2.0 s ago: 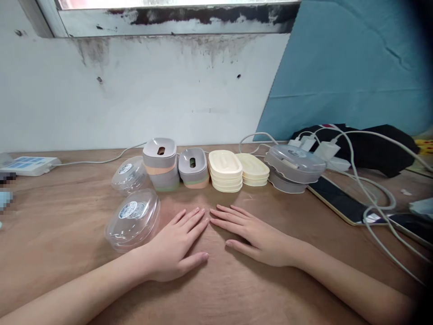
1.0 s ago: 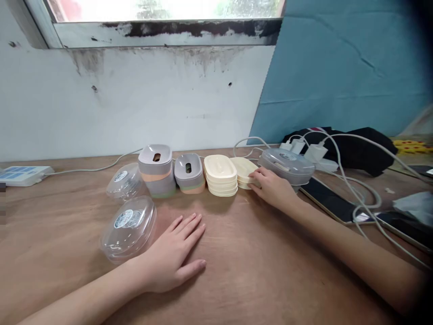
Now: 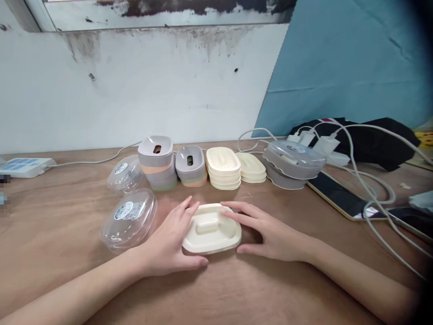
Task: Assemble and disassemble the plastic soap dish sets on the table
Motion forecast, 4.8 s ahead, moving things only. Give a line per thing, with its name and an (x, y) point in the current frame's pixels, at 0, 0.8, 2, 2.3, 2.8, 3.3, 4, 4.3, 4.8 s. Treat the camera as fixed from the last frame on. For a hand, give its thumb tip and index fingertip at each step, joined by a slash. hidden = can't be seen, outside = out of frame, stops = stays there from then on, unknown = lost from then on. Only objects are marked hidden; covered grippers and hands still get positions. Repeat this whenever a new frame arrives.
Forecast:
cream soap dish base: (212, 228) (211, 224) (204, 223) (206, 223) (196, 234) (202, 240) (206, 227) (204, 224) (205, 222)
grey slotted soap dish tray: (190, 162) (190, 162) (212, 153) (227, 192) (212, 216) (212, 218) (211, 222) stops
left hand: (205, 259)/(200, 204) (200, 246)/(201, 206) (201, 247)/(196, 201) (200, 246)/(191, 196) (201, 248)/(187, 188) (200, 248)/(190, 190) (201, 247)/(200, 204) (192, 228)/(182, 182) (150, 210)/(133, 189)
right hand: (237, 251)/(219, 214) (234, 244)/(220, 206) (209, 183)/(208, 160) (238, 228)/(229, 203) (240, 245)/(217, 227) (235, 246)/(219, 231) (228, 248)/(214, 202) stops

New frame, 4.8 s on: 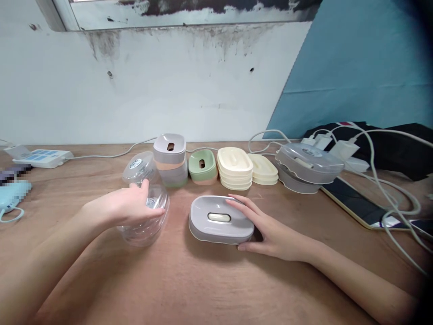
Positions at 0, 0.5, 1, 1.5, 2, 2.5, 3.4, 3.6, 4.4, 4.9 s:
grey slotted soap dish tray: (221, 219) (222, 219) (223, 223) (223, 225) (223, 225) (224, 225) (306, 234) (358, 229) (357, 220) (357, 220)
clear lid with sticker: (145, 209) (151, 186) (189, 182) (221, 220) (221, 220) (222, 220) (304, 225) (357, 219) (357, 211) (357, 211)
left hand: (165, 204)/(146, 183) (167, 191)/(150, 165) (198, 200)/(181, 162) (219, 244)/(216, 210) (220, 248)/(217, 216) (218, 248)/(219, 218) (220, 262)/(214, 209) (220, 263)/(215, 211) (217, 247)/(218, 213) unknown
right hand: (239, 246)/(225, 201) (240, 246)/(230, 196) (242, 248)/(233, 192) (238, 249)/(234, 187) (238, 249)/(234, 187) (239, 250)/(233, 188) (299, 260)/(307, 223) (351, 247)/(364, 216) (228, 247)/(212, 213) (229, 247)/(213, 217)

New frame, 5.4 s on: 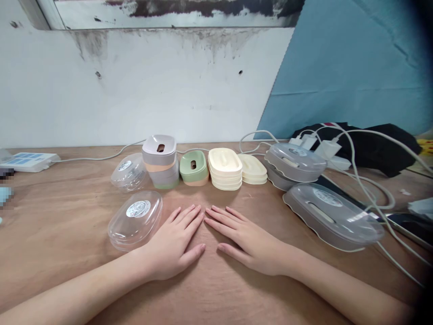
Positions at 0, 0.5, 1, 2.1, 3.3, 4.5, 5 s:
cream soap dish base: (252, 166) (252, 166) (250, 164) (209, 218) hidden (212, 218) (218, 217)
green slotted soap dish tray: (194, 165) (194, 165) (194, 165) (194, 165) (195, 163) (179, 189) (198, 196)
right hand: (218, 247)/(203, 218) (229, 221)/(223, 218) (252, 175)/(252, 177) (245, 229)/(231, 232) unknown

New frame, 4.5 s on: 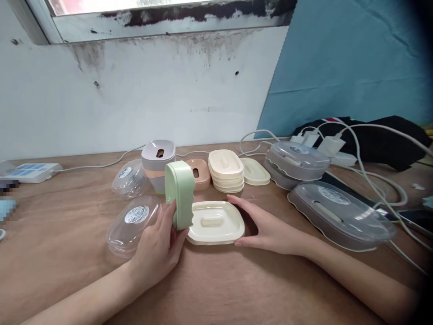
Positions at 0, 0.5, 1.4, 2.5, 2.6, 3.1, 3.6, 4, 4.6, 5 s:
green slotted soap dish tray: (180, 194) (199, 201) (214, 226) (213, 226) (213, 225) (213, 226) (214, 225) (212, 227) (214, 228) (215, 232)
clear lid with sticker: (133, 224) (133, 224) (133, 224) (137, 222) (137, 223) (161, 209) (190, 201) (197, 205) (213, 224) (214, 227)
left hand: (182, 226)/(181, 205) (187, 237)/(197, 209) (198, 246)/(199, 206) (154, 225)/(134, 198) (148, 228)/(123, 202) (165, 229)/(151, 192) (193, 219)/(182, 195) (199, 228)/(189, 195) (202, 255)/(214, 214) (206, 255)/(216, 216)
right hand: (234, 244)/(227, 197) (243, 242)/(232, 194) (240, 249)/(225, 205) (237, 249)/(223, 199) (236, 249)/(223, 199) (238, 248)/(225, 197) (236, 248)/(225, 199) (237, 251)/(224, 200) stops

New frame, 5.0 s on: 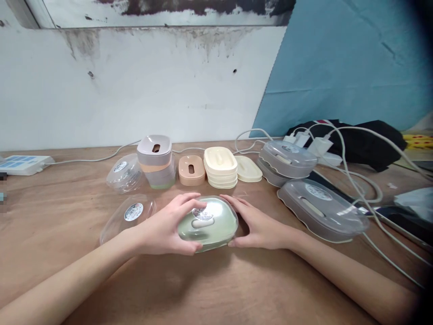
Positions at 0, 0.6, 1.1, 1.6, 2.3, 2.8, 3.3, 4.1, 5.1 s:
green slotted soap dish tray: (208, 225) (211, 229) (268, 219) (348, 205) stops
clear lid with sticker: (207, 219) (210, 223) (272, 210) (352, 193) stops
cream soap dish base: (248, 169) (248, 169) (248, 169) (248, 169) (248, 169) (248, 169) (248, 169) (244, 208) (206, 220)
left hand: (198, 245)/(210, 209) (203, 251)/(203, 200) (204, 250)/(206, 207) (206, 252)/(211, 221) (201, 243)/(201, 209) unknown

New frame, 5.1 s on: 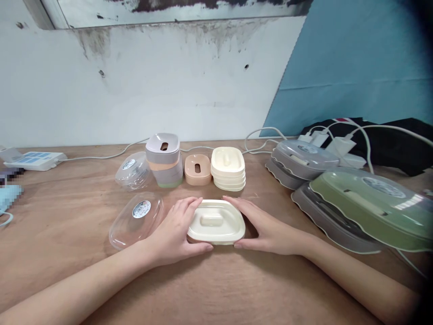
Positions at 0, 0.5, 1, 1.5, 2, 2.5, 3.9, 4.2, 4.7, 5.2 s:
peach slotted soap dish tray: (198, 170) (199, 166) (199, 164) (202, 176) (191, 187) (196, 196) (216, 226) (214, 225) (214, 225) (208, 229)
clear lid with sticker: (137, 221) (137, 221) (137, 221) (137, 221) (137, 221) (137, 221) (137, 221) (148, 222) (179, 187) (209, 224)
left hand: (210, 247)/(205, 200) (210, 186)/(207, 174) (209, 177)/(204, 171) (204, 196)/(204, 181) (189, 219)/(191, 198) (195, 229)/(196, 203) (163, 226)/(162, 199) (146, 234)/(139, 205) (172, 212)/(175, 183) (187, 250)/(204, 207)
right hand: (235, 246)/(223, 198) (234, 245)/(222, 198) (235, 246)/(222, 199) (235, 247)/(222, 198) (236, 246)/(225, 195) (244, 245)/(230, 194) (240, 252)/(222, 198) (238, 251)/(220, 198) (237, 251)/(224, 194) (229, 255)/(216, 197)

